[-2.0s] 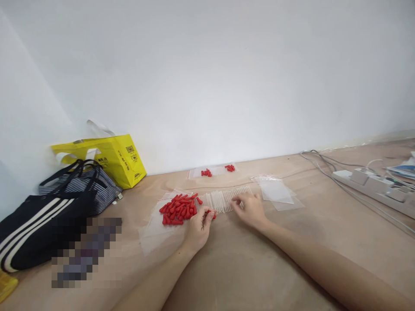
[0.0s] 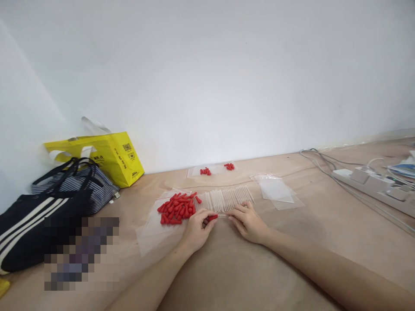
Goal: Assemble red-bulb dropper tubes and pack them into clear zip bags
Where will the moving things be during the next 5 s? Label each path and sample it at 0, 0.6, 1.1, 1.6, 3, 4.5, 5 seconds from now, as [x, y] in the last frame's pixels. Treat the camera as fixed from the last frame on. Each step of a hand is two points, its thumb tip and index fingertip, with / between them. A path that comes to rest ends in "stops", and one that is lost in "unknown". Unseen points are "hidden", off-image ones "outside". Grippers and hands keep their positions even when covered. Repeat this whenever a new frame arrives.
red rubber bulb: [212, 218] [210, 220] [213, 224] [215, 224] [216, 222] [249, 185] [249, 184]
clear glass dropper tube: [225, 215] [223, 218] [226, 222] [226, 221] [228, 220] [253, 192] [254, 193]
left hand: [216, 220]/[219, 217] [217, 219]/[220, 218] [219, 224]/[223, 228] [221, 224]/[223, 225] [222, 223]/[222, 225] [203, 198]/[196, 202] [204, 201]/[202, 203]
right hand: [232, 217]/[226, 217] [231, 222]/[225, 222] [234, 222]/[228, 226] [232, 220]/[226, 225] [235, 219]/[232, 224] [251, 193]/[253, 197] [250, 188]/[251, 194]

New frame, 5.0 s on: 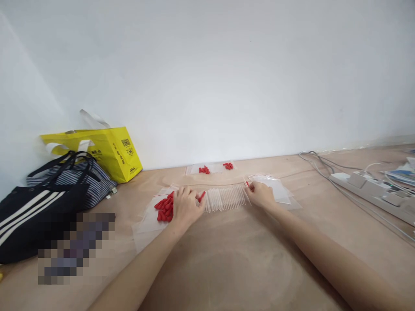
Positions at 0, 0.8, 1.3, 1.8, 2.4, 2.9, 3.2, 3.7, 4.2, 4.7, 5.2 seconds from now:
red rubber bulb: [202, 197] [207, 221] [208, 222] [209, 226] [211, 228] [211, 228] [216, 211] [243, 185] [250, 185] stops
red rubber bulb: hidden hidden hidden hidden hidden hidden hidden hidden hidden [182, 206] [209, 223]
clear glass dropper tube: [247, 188] [223, 221] [222, 220] [223, 225] [223, 227] [223, 227] [229, 212] [248, 193] [249, 194] [251, 195] [253, 195]
clear glass dropper tube: hidden hidden hidden hidden hidden hidden hidden hidden hidden [238, 191] [225, 220]
left hand: [202, 199]/[199, 202] [210, 223]/[212, 224] [212, 224]/[215, 222] [215, 227]/[217, 228] [218, 229]/[219, 231] [218, 229]/[218, 230] [212, 224]/[211, 209] [192, 210]/[192, 205] [189, 209]/[187, 203] [189, 207]/[187, 207] [205, 226]/[208, 225]
right hand: [248, 189]/[249, 194] [231, 222]/[225, 223] [231, 222]/[225, 223] [231, 228]/[225, 229] [227, 228]/[224, 231] [226, 228]/[223, 231] [236, 212]/[231, 213] [249, 190]/[250, 195] [249, 194]/[251, 197] [245, 196]/[246, 197] [236, 219]/[229, 220]

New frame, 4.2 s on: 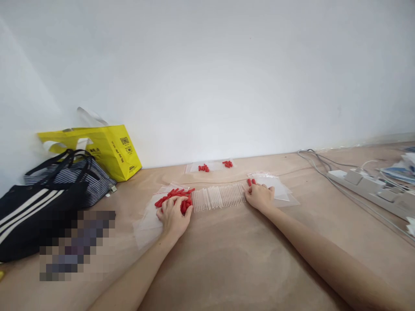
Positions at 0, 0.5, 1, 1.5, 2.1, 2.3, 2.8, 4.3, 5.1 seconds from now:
red rubber bulb: hidden [182, 204] [209, 219] [210, 222] [212, 214] [212, 213] [213, 218] [211, 218] [212, 223]
clear glass dropper tube: hidden [237, 189] [225, 217] [223, 218] [223, 213] [222, 212] [221, 218] [221, 218] [222, 222]
left hand: [189, 206]/[187, 200] [188, 204]/[187, 205] [205, 222]/[208, 221] [212, 222]/[215, 221] [210, 215]/[216, 211] [210, 216]/[217, 211] [212, 217]/[217, 218] [211, 218]/[216, 216] [214, 223]/[218, 224]
right hand: [248, 191]/[250, 194] [244, 193]/[245, 194] [235, 216]/[229, 216] [229, 220]/[227, 220] [232, 212]/[231, 215] [230, 213]/[226, 214] [229, 220]/[224, 220] [231, 220]/[226, 220] [233, 222]/[225, 222]

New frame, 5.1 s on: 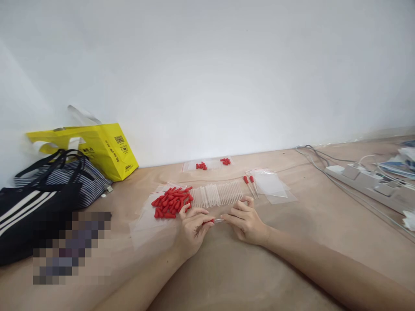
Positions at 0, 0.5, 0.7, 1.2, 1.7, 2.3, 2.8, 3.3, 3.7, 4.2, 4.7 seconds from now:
red rubber bulb: [209, 222] [209, 223] [209, 224] [210, 222] [209, 223] [246, 179] stops
red rubber bulb: hidden hidden hidden hidden hidden hidden hidden [189, 195] [208, 222] [210, 221] [208, 218]
clear glass dropper tube: [219, 220] [219, 222] [218, 223] [220, 220] [219, 221] [251, 186] hidden hidden hidden [250, 190] [250, 190]
clear glass dropper tube: hidden hidden hidden hidden hidden hidden hidden hidden [239, 184] [223, 213] [220, 216]
left hand: [212, 221]/[215, 223] [214, 223]/[217, 225] [215, 222]/[218, 225] [212, 222]/[213, 224] [213, 223]/[214, 225] [189, 208]/[180, 195] [190, 203]/[184, 202] [191, 195]/[188, 197] [205, 224]/[204, 224] [212, 220]/[214, 222] [209, 217]/[212, 218]
right hand: [230, 220]/[222, 220] [226, 221]/[223, 223] [225, 221]/[221, 225] [223, 219]/[223, 219] [224, 220]/[220, 224] [253, 183]/[254, 187] [247, 188]/[249, 191] [242, 187]/[243, 190] [241, 186]/[243, 190] [234, 216]/[225, 214] [232, 218]/[223, 217]

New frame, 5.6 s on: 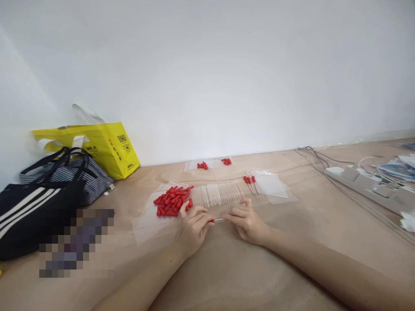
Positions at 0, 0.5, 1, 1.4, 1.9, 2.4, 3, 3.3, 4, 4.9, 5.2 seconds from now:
red rubber bulb: [211, 221] [211, 223] [209, 218] [211, 219] [242, 180] stops
red rubber bulb: hidden hidden [191, 187] [191, 187] [191, 187] [194, 186] [198, 185] [210, 227] [213, 219] [211, 220] [211, 223]
clear glass dropper tube: [220, 220] [219, 220] [222, 215] [221, 218] [246, 188] stops
clear glass dropper tube: hidden hidden hidden hidden hidden hidden [236, 181] [229, 212] [225, 216] [221, 220] [221, 223]
left hand: [213, 219]/[216, 223] [215, 220]/[216, 224] [211, 219]/[214, 216] [209, 216]/[214, 219] [187, 198]/[186, 194] [191, 185]/[189, 189] [196, 188]/[195, 191] [209, 229]/[210, 225] [212, 221]/[217, 220] [213, 220]/[215, 224] [215, 222]/[215, 226]
right hand: [235, 220]/[223, 221] [228, 222]/[217, 223] [229, 216]/[222, 216] [226, 219]/[223, 220] [247, 187]/[247, 186] [243, 187]/[244, 190] [239, 186]/[241, 189] [239, 216]/[241, 217] [231, 214]/[233, 215] [227, 221]/[224, 224] [228, 222]/[228, 227]

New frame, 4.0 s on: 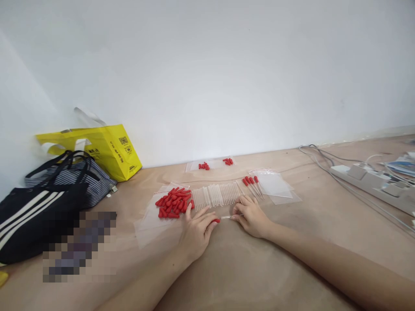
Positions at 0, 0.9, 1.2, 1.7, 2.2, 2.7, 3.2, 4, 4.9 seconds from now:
red rubber bulb: [216, 220] [213, 222] [214, 225] [214, 225] [215, 225] [216, 222] [215, 228] [258, 189] [244, 181]
clear glass dropper tube: [228, 217] [224, 222] [224, 225] [224, 226] [223, 226] [223, 220] [222, 227] hidden hidden
left hand: [215, 222]/[220, 221] [216, 222]/[217, 225] [217, 224]/[218, 228] [219, 224]/[218, 228] [220, 224]/[217, 228] [217, 224]/[219, 219] [218, 225]/[220, 230] [186, 201]/[182, 195] [185, 203]/[182, 207]
right hand: [234, 215]/[236, 216] [230, 223]/[227, 225] [231, 224]/[231, 229] [230, 225]/[230, 232] [226, 226]/[227, 231] [228, 222]/[227, 222] [227, 226]/[225, 227] [254, 186]/[255, 192] [244, 189]/[245, 192]

